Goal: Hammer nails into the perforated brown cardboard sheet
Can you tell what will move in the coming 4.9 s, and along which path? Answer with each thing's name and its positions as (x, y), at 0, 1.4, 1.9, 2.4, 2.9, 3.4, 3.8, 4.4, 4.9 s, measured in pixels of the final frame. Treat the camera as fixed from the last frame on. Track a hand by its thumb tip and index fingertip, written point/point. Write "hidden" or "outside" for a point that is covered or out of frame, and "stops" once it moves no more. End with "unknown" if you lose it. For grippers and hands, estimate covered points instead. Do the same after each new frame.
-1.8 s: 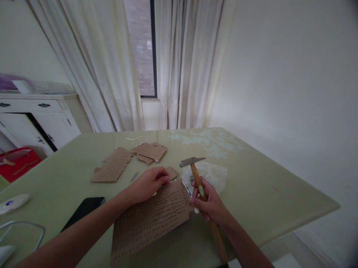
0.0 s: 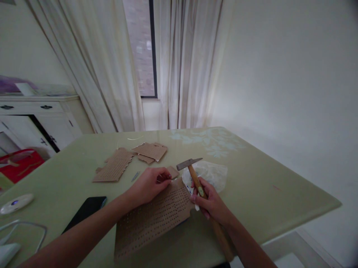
wooden-handled hammer: (201, 194) (188, 176) (191, 170) (188, 182) (201, 179) (206, 185) (205, 187) stops
small metal nail: hidden hidden hidden hidden hidden hidden (156, 164) (175, 179) (176, 178)
left hand: (170, 181)/(171, 183) (171, 184)/(172, 186) (174, 196)/(172, 188) (174, 198)/(172, 191) (168, 181)/(163, 185) (136, 185)/(133, 185) (155, 171)/(156, 170) (174, 180)/(173, 183) (175, 180)/(175, 185)
right hand: (190, 193)/(191, 188) (191, 181)/(196, 187) (193, 178)/(196, 184) (190, 186)/(195, 191) (193, 169)/(191, 176) (200, 169)/(192, 170) (198, 170)/(190, 172) (198, 170)/(190, 172) (196, 173)/(188, 176)

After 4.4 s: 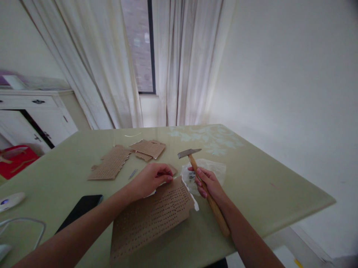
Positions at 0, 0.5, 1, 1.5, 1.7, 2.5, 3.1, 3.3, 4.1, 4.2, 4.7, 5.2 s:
wooden-handled hammer: (204, 186) (202, 185) (192, 169) (191, 173) (192, 172) (191, 174) (189, 181) (194, 176) (203, 186) stops
small metal nail: hidden hidden hidden hidden hidden hidden hidden hidden hidden (136, 172) (170, 173) (175, 182)
left hand: (171, 178)/(171, 182) (173, 179)/(173, 184) (172, 179)/(172, 185) (174, 180)/(172, 186) (173, 181)/(173, 187) (175, 195)/(170, 193) (174, 194)/(173, 192) (174, 197)/(169, 195) (137, 174)/(135, 171) (138, 174)/(135, 173) (169, 173)/(167, 174) (174, 183)/(174, 186)
right hand: (197, 168)/(189, 169) (194, 172)/(186, 174) (195, 176)/(199, 183) (194, 177)/(198, 183) (194, 178)/(199, 185) (193, 182)/(199, 188) (191, 188)/(197, 195) (189, 177)/(194, 186) (197, 168)/(189, 169) stops

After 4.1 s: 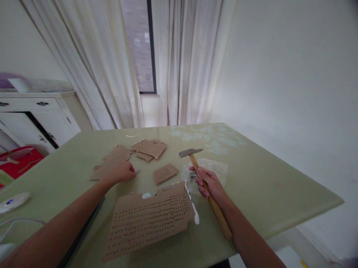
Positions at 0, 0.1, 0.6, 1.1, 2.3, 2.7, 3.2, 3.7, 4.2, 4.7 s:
wooden-handled hammer: (205, 186) (205, 187) (205, 187) (204, 187) (197, 174) (195, 176) (197, 172) (194, 176) (197, 181) (197, 173)
small metal nail: hidden (137, 172) (171, 173) (176, 182) (177, 182) (176, 183) (176, 182) (175, 184) hidden hidden
left hand: (139, 174)/(136, 171) (139, 174)/(136, 172) (170, 173)/(168, 174) (175, 183)/(175, 186) (176, 184)/(176, 190) (176, 185)/(177, 190) (176, 188)/(177, 189) (178, 196)/(171, 198) stops
right hand: (198, 168)/(190, 169) (198, 168)/(190, 169) (198, 169)/(190, 170) (197, 169)/(189, 170) (201, 182)/(207, 190) (199, 184)/(202, 191) (201, 180)/(205, 188) (197, 187)/(203, 194) (199, 189)/(203, 198) (193, 176)/(199, 185)

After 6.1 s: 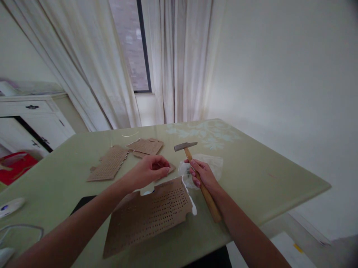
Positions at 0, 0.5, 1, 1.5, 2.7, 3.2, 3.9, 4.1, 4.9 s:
wooden-handled hammer: (198, 177) (198, 177) (198, 178) (198, 178) (200, 176) (195, 172) (195, 169) (196, 168) (194, 172)
small metal nail: (169, 168) (175, 175) (175, 177) (175, 177) (177, 178) (177, 179) (177, 178) (176, 179) hidden
left hand: (170, 170)/(169, 171) (177, 178)/(174, 177) (177, 178)/(174, 179) (177, 178)/(174, 179) (176, 179)/(176, 184) (176, 180)/(177, 184) (178, 186)/(177, 181) (177, 193)/(169, 192) (177, 189)/(168, 190)
right hand: (191, 160)/(184, 162) (190, 161)/(184, 163) (189, 161)/(183, 163) (189, 162)/(183, 164) (192, 165)/(187, 170) (200, 178)/(205, 185) (198, 177)/(204, 183) (198, 177)/(203, 183) (191, 176)/(197, 184)

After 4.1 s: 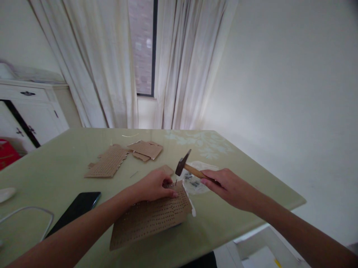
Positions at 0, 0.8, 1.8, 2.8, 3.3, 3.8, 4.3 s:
wooden-handled hammer: (197, 173) (195, 176) (200, 185) (200, 185) (203, 183) (198, 175) (198, 175)
small metal nail: hidden hidden (155, 163) (179, 180) stops
left hand: (177, 195)/(169, 194) (177, 191)/(168, 193) (152, 164)/(154, 166) (179, 180)/(177, 182) (178, 180)/(178, 186) (177, 181)/(177, 187) (177, 183)/(178, 188)
right hand: (199, 180)/(203, 187) (192, 180)/(196, 188) (195, 168)/(187, 169) (196, 168)/(187, 169) (197, 175)/(191, 180) (201, 181)/(203, 188) (200, 183)/(201, 188)

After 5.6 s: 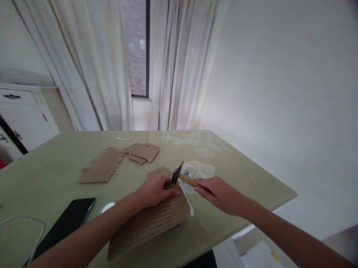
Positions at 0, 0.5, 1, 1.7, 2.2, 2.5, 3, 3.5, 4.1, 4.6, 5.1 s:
wooden-handled hammer: (192, 182) (187, 182) (181, 186) (219, 205) (227, 210) (225, 199) (223, 196) (216, 195) stops
large perforated cardboard sheet with red underside: (149, 217) (149, 215) (150, 215) (148, 216) (149, 207) (149, 202) (151, 198) (145, 184) (160, 134) (154, 125) (155, 127)
left hand: (179, 191)/(171, 192) (162, 230)/(177, 214) (162, 227)/(176, 213) (161, 227)/(175, 216) unknown
right hand: (194, 189)/(196, 195) (189, 188)/(193, 196) (182, 193)/(185, 198) (214, 199)/(209, 198) (222, 206)/(222, 198) (217, 190)/(217, 186) (214, 186)/(213, 181) (206, 185)/(207, 173) (172, 146)/(167, 151) (168, 134)/(164, 140) (167, 137)/(166, 144)

